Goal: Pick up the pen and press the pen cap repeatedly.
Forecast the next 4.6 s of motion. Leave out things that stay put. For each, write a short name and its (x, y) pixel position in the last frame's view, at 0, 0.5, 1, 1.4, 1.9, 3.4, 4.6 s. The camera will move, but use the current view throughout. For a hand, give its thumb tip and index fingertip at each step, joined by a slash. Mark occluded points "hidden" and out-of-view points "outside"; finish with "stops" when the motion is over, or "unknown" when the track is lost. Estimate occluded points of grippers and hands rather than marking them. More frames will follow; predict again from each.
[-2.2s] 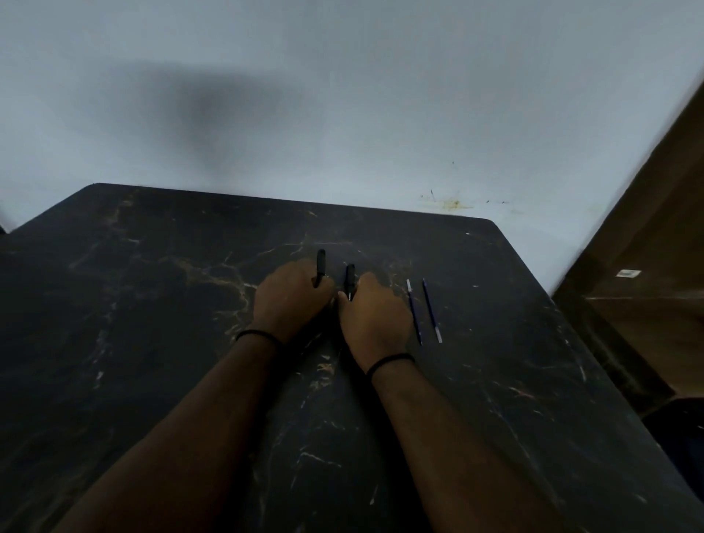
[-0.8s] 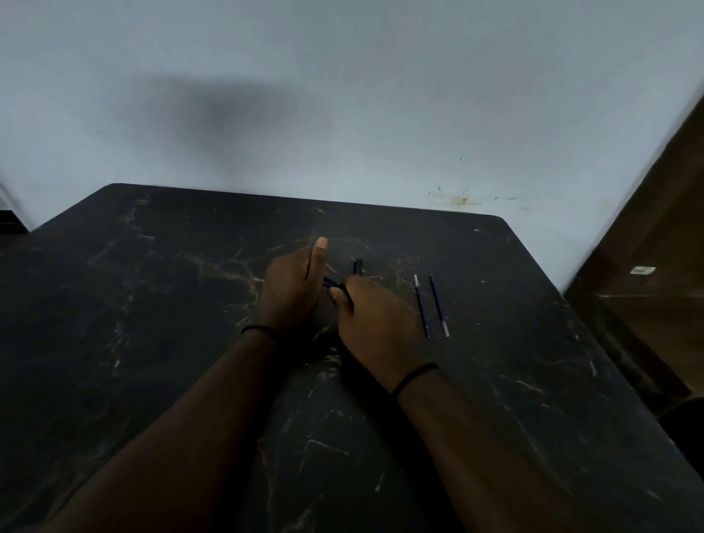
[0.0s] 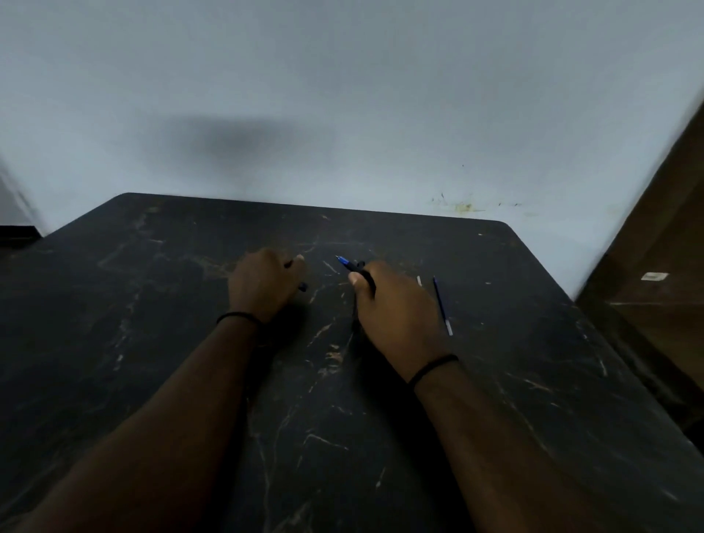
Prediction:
black pen barrel: (366, 279) (364, 280) (356, 271) (347, 275) stops
black and blue pen tip section: (347, 264) (343, 263) (343, 246) (335, 254) (336, 249) stops
left hand: (298, 256)/(292, 283) (296, 259)/(280, 262) (334, 241)/(355, 239) (330, 243)/(344, 251) (331, 237)/(344, 244) (335, 238)/(345, 249) (331, 243)/(338, 252)
right hand: (356, 270)/(366, 287) (354, 270)/(362, 285) (356, 264)/(346, 289) (345, 267)/(339, 294) (345, 268)/(336, 289) (343, 266)/(342, 290) (352, 266)/(341, 284)

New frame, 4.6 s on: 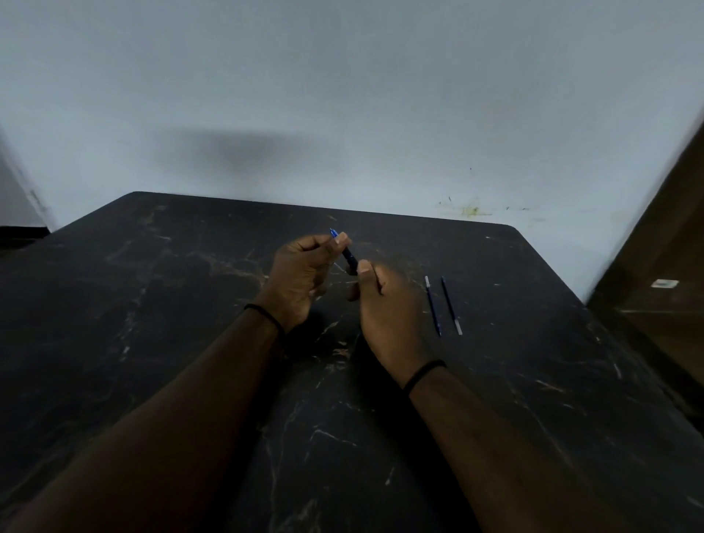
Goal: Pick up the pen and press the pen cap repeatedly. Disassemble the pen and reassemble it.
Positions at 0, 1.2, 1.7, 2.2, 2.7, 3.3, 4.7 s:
black pen barrel: (359, 274) (370, 286) (373, 285) (392, 281) (405, 265) (362, 263) (357, 260)
black and blue pen tip section: (341, 244) (345, 249) (314, 232) hidden hidden hidden hidden
blue ink refill: hidden hidden (345, 262) (372, 255) (410, 225) (415, 230) (448, 285)
left hand: (341, 238)/(348, 248) (345, 241)/(347, 254) (309, 219)/(317, 237) (337, 272)/(316, 285) (383, 272)/(376, 275) (371, 272)/(360, 285) (368, 269)/(345, 285)
right hand: (362, 262)/(350, 281) (348, 279)/(361, 270) (358, 273)/(353, 287) (376, 265)/(373, 280) (400, 241)/(401, 239) (408, 235)/(404, 228) (462, 281)/(464, 301)

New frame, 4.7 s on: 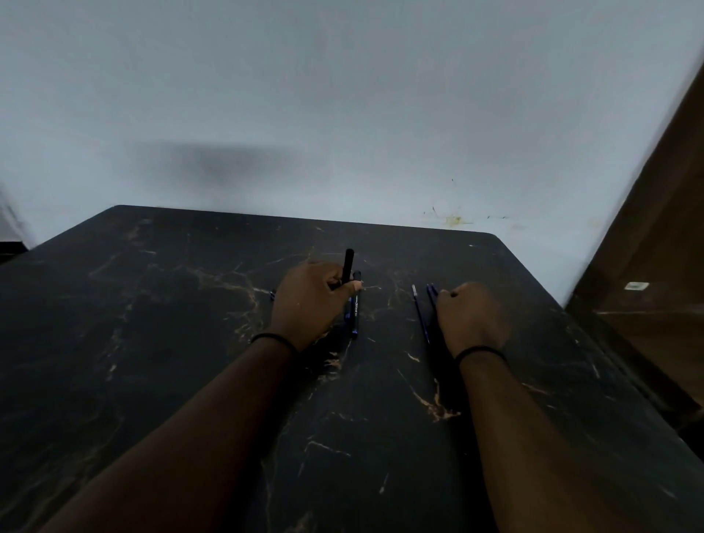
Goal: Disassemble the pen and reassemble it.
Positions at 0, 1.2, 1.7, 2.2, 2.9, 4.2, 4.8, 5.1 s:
black pen barrel: (347, 270) (347, 271) (351, 275) (354, 278) (356, 280) (357, 283) (387, 269) (388, 274)
blue ink refill: (435, 293) (458, 318) stops
blue ink refill: (420, 314) (390, 244) (412, 243) (413, 239) (406, 242) (418, 251) (399, 246) (404, 244)
left hand: (357, 279)/(335, 296) (358, 282)/(341, 292) (358, 286)/(342, 296) (360, 288)/(349, 296) (362, 289)/(351, 297) (364, 290)/(355, 294) (369, 275)/(359, 288) (306, 261)/(292, 286)
right hand: (448, 289)/(451, 308) (385, 258)/(397, 236) (399, 242)/(408, 239) (406, 243)/(424, 226) (399, 247)/(421, 223) (404, 247)/(381, 249) (380, 254)/(377, 266) (381, 256)/(377, 274)

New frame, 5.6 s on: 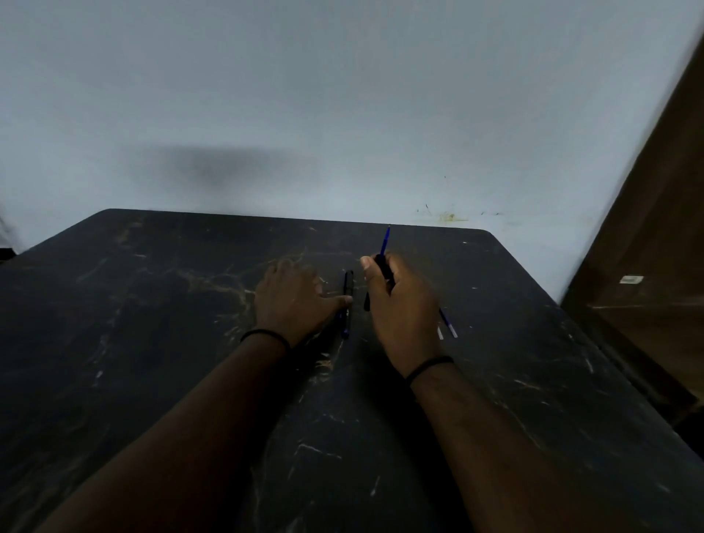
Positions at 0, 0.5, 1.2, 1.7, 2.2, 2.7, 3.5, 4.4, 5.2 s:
black pen barrel: (377, 276) (380, 274) (357, 298) (353, 304) (353, 304) (353, 303) (362, 290) (357, 285) (354, 284)
black and blue pen tip section: hidden hidden (306, 261) (311, 260) (309, 259) (309, 259) (330, 268) stops
blue ink refill: (384, 244) (384, 243) (335, 281) (329, 287) (327, 285) (328, 286) hidden hidden hidden
left hand: (351, 294)/(318, 297) (338, 292)/(313, 301) (299, 253)/(307, 251) (302, 254)/(311, 251) (299, 252)/(306, 250) (298, 252)/(305, 250) (323, 257)/(322, 263) stops
right hand: (369, 257)/(370, 278) (371, 256)/(372, 280) (335, 286)/(353, 311) (331, 294)/(353, 319) (331, 293)/(352, 319) (333, 292)/(350, 317) (349, 289)/(354, 289) (352, 278)/(356, 296) (345, 276)/(349, 271)

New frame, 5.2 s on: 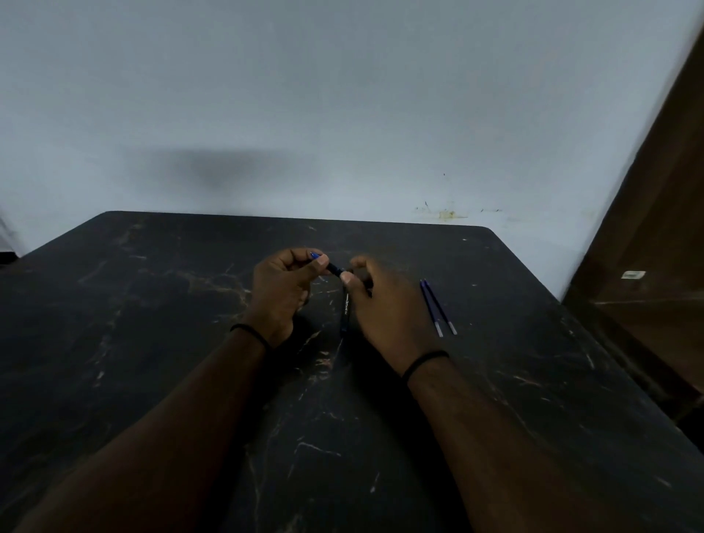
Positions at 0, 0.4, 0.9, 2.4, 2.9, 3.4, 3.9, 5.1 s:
black pen cap: hidden hidden hidden hidden hidden (303, 258) (299, 261) (316, 272)
black and blue pen tip section: (327, 265) (327, 265) (327, 260) (339, 251) (353, 247) (333, 253) (330, 262) hidden
left hand: (321, 260)/(321, 259) (320, 258)/(323, 258) (325, 257)/(334, 265) (294, 234)/(308, 256) (291, 281)/(271, 286) (305, 265)/(304, 258) (296, 266)/(301, 255) (307, 255)/(315, 256)
right hand: (344, 274)/(348, 269) (342, 281)/(349, 271) (353, 272)/(353, 292) (344, 278)/(349, 288) (356, 274)/(365, 297) (352, 276)/(354, 290) (354, 277)/(352, 275) (340, 291)/(341, 287)

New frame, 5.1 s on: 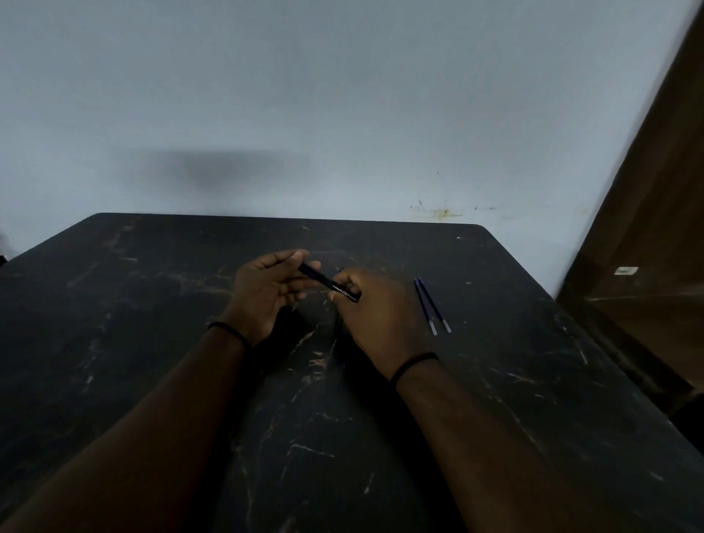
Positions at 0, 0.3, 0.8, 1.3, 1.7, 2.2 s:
black pen barrel: (338, 288) (339, 287) (340, 290) (341, 290) (328, 291) (375, 291)
black pen cap: (309, 271) (307, 271) (313, 273) (314, 273) (307, 271) (370, 273)
right hand: (333, 290)/(334, 287) (334, 290)/(344, 289) (335, 292)/(344, 295) (332, 290)/(345, 297) (320, 291)/(330, 297) (374, 290)/(378, 305)

